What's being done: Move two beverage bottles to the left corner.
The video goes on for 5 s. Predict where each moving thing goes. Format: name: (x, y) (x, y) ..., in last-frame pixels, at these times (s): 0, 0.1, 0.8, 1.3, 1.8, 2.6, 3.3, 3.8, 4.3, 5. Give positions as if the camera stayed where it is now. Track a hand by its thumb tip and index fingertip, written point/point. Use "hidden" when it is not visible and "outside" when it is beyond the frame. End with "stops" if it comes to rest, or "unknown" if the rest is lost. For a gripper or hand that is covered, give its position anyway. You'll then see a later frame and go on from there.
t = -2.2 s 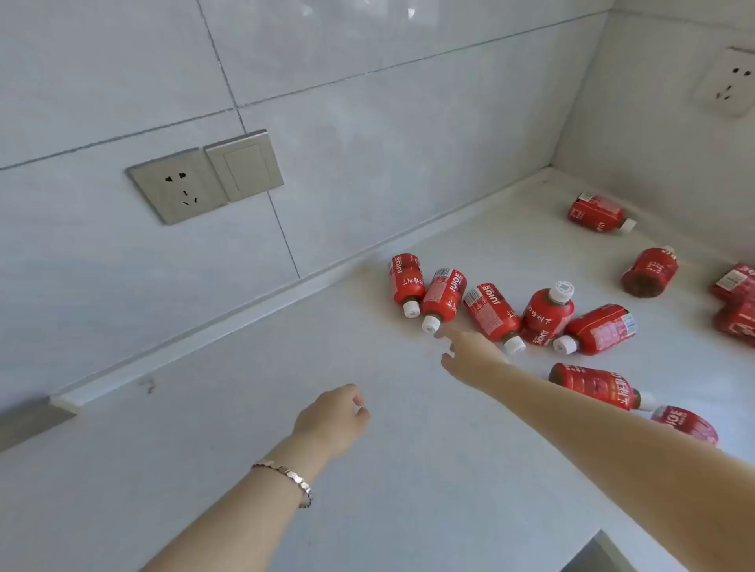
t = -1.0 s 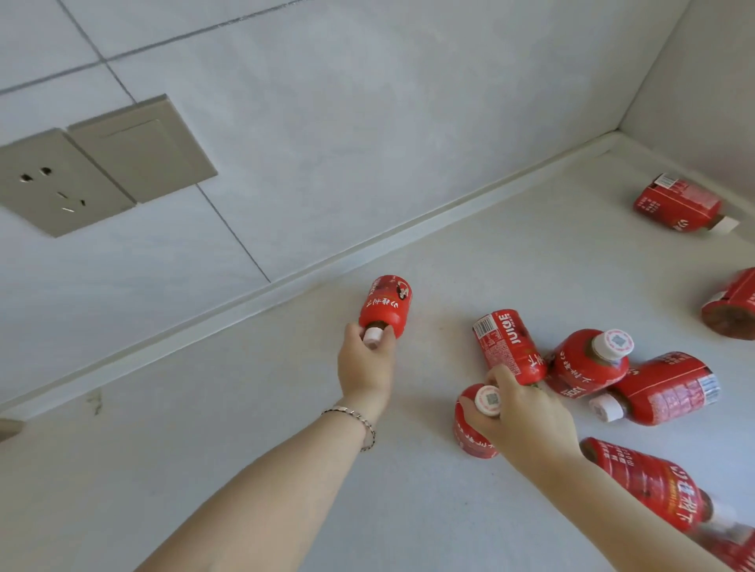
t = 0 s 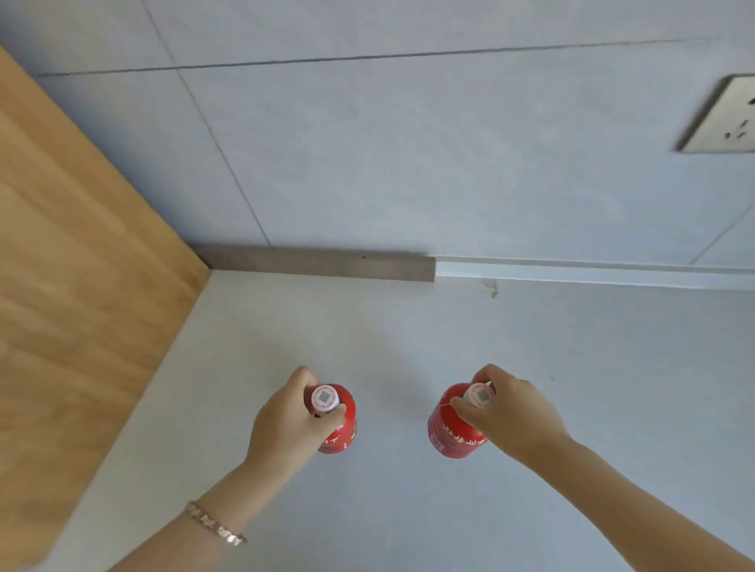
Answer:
red juice bottle with white cap: (334, 418) (279, 391) (215, 311) stops
red juice bottle with white cap: (458, 421) (397, 401) (251, 279) stops
red juice bottle with white cap: outside outside outside outside outside outside outside (423, 441) (224, 362) (265, 332)
red juice bottle with white cap: outside outside outside outside outside outside outside (593, 452) (313, 329) (296, 299)
left hand: (336, 402)/(313, 402) (279, 373)/(254, 373) (206, 293)/(192, 292) (322, 384)/(321, 391) (748, 456)/(740, 466) outside outside (442, 437)/(446, 430) (211, 346)/(204, 342) (255, 312)/(253, 300)
right hand: (452, 395)/(469, 389) (387, 376)/(401, 368) (242, 274)/(251, 266) (429, 394)/(432, 389) outside outside outside (638, 498)/(628, 440) (304, 348)/(324, 311) (334, 348)/(338, 338)

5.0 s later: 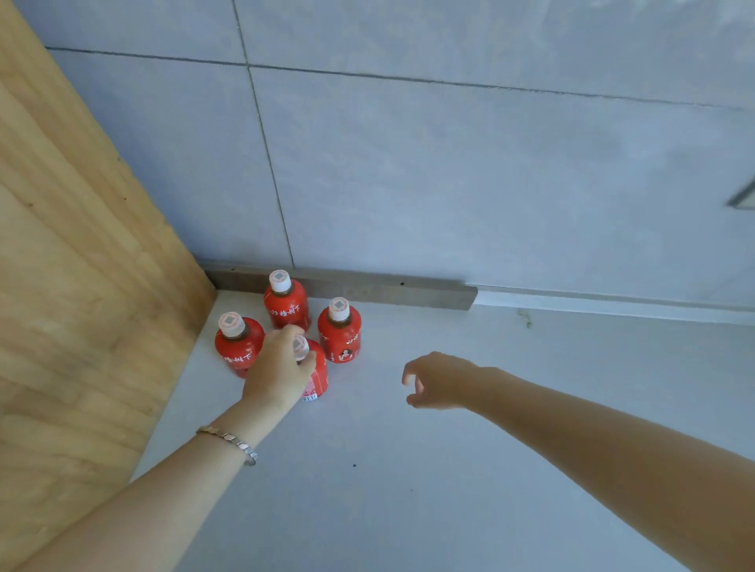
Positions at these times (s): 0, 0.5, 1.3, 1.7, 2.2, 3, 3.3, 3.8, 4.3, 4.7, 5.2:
red juice bottle with white cap: outside outside outside outside outside outside (416, 528) (242, 421) (236, 423) stops
red juice bottle with white cap: outside outside outside outside outside outside (557, 494) (380, 398) (374, 394) stops
left hand: (314, 352)/(307, 336) (610, 462)/(614, 474) outside outside outside outside (455, 508)/(434, 532) (242, 407)/(226, 406) (332, 446)/(335, 432) (619, 502)/(631, 519) outside
right hand: (408, 394)/(403, 379) (698, 502)/(677, 481) outside outside outside outside (546, 528)/(539, 454) (355, 418)/(380, 366) (416, 444)/(418, 425) (713, 562)/(693, 538) outside

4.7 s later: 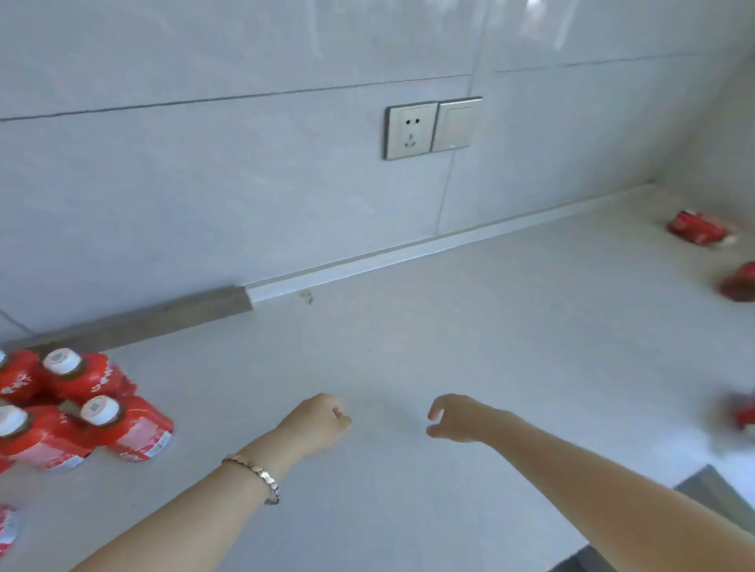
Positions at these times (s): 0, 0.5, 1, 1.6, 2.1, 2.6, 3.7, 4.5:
red juice bottle with white cap: (744, 415) outside (717, 416) outside (743, 329) (739, 337) (257, 458) (89, 478)
red juice bottle with white cap: outside outside outside outside outside outside (355, 395) (164, 386)
left hand: (345, 417)/(345, 426) (622, 387)/(622, 394) (731, 380)/(712, 367) outside outside outside (244, 412)/(229, 425) (58, 451)/(35, 456)
right hand: (429, 427)/(428, 416) outside/(747, 391) outside outside outside outside (341, 370)/(347, 358) (139, 365)/(154, 356)

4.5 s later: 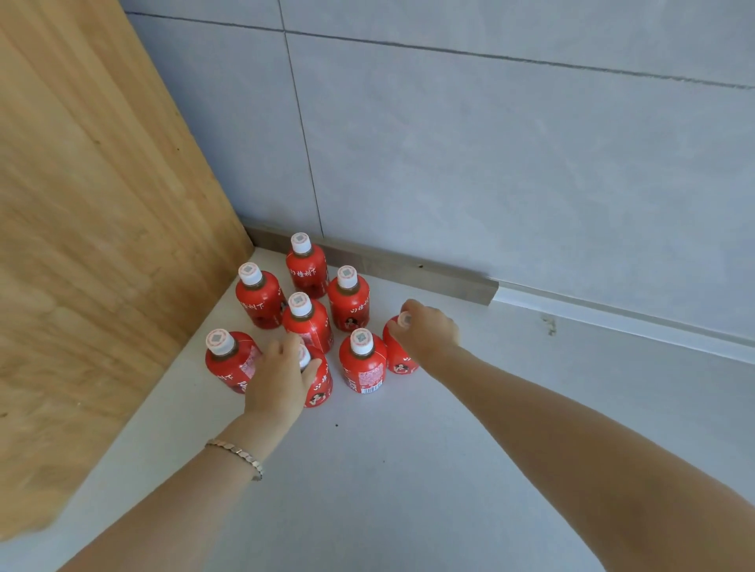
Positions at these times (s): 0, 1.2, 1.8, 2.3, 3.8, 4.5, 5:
red juice bottle with white cap: outside outside outside outside outside (623, 495) (404, 426)
red juice bottle with white cap: outside outside outside outside outside (474, 464) (270, 402)
left hand: (317, 353)/(301, 345) outside outside outside outside (515, 466)/(495, 452) (270, 386)/(258, 387)
right hand: (395, 317)/(403, 312) outside outside unknown

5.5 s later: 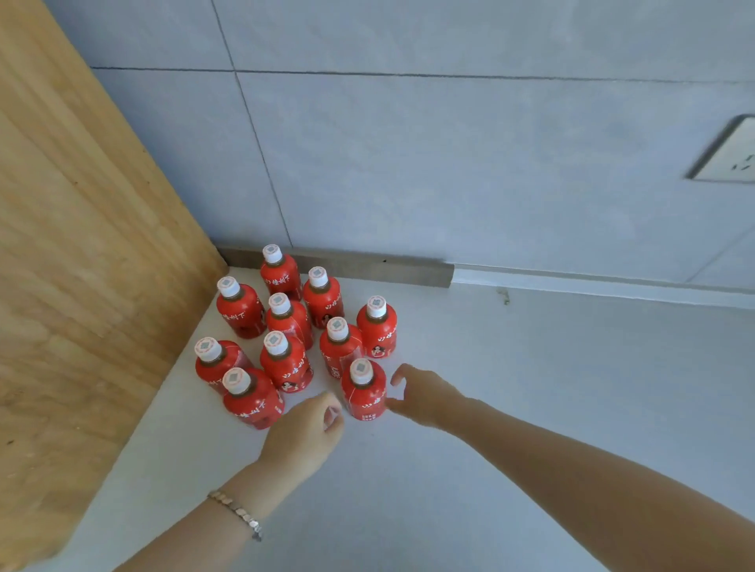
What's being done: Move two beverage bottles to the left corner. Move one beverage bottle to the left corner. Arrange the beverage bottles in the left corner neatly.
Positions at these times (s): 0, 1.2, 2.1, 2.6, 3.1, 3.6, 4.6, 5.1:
red juice bottle with white cap: (241, 308) (241, 308) (241, 308) (241, 308) (241, 308) (241, 308) (241, 308) (242, 289)
red juice bottle with white cap: outside outside outside outside outside (536, 505) (411, 367) (411, 367)
left hand: (339, 413)/(339, 411) outside outside outside (734, 511)/(744, 528) (374, 567)/outside (217, 299)/(214, 292) (237, 262)/(222, 260)
right hand: (384, 399)/(393, 379) outside outside outside outside (551, 491)/(544, 464) (333, 300)/(340, 302) (261, 261)/(279, 241)

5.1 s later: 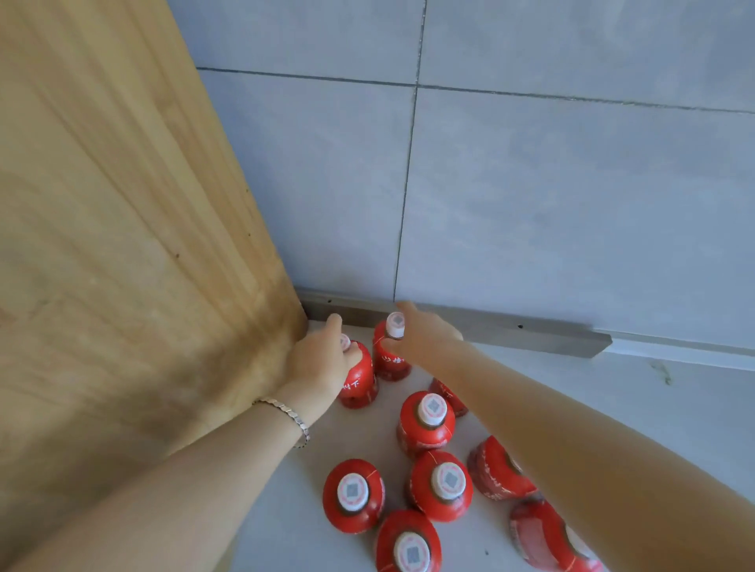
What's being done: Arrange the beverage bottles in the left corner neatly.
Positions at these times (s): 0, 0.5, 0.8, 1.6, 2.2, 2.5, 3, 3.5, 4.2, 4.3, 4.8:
red juice bottle with white cap: (356, 374) (337, 326) (334, 323) (329, 319) stops
red juice bottle with white cap: (390, 350) (371, 330) (372, 329) (380, 331) (375, 326) stops
red juice bottle with white cap: (426, 423) (426, 423) (426, 423) (426, 423) (426, 423) (426, 423) (426, 423) (426, 423) (386, 400) (377, 387) (362, 368)
red juice bottle with white cap: (448, 397) (448, 397) (448, 397) (424, 347) (423, 336) (426, 336) (425, 336) stops
red juice bottle with white cap: (354, 495) (354, 495) (354, 495) (354, 495) (354, 495) (354, 495) (354, 495) (354, 495) (322, 386) (326, 372) (322, 363)
red juice bottle with white cap: (545, 429) (545, 429) (545, 429) (545, 429) (545, 429) (523, 403) (461, 342) stops
left hand: (353, 339)/(337, 339) (347, 321)/(326, 305) (344, 320)/(332, 296) (382, 322)/(377, 291) (412, 328)/(408, 293) (427, 327)/(424, 302) (425, 325)/(422, 303) (390, 379)/(383, 373) (324, 362)/(307, 366) (330, 348)/(315, 347) (328, 351)/(317, 340)
right hand: (385, 338)/(397, 305) (363, 309)/(379, 302) (365, 339)/(382, 302) (424, 338)/(422, 323) (527, 396)/(536, 373) (520, 387)/(518, 373) (466, 356)/(468, 309) (440, 388)/(418, 361) (384, 394)/(373, 375) (374, 379)/(365, 355) (349, 382)/(377, 341)

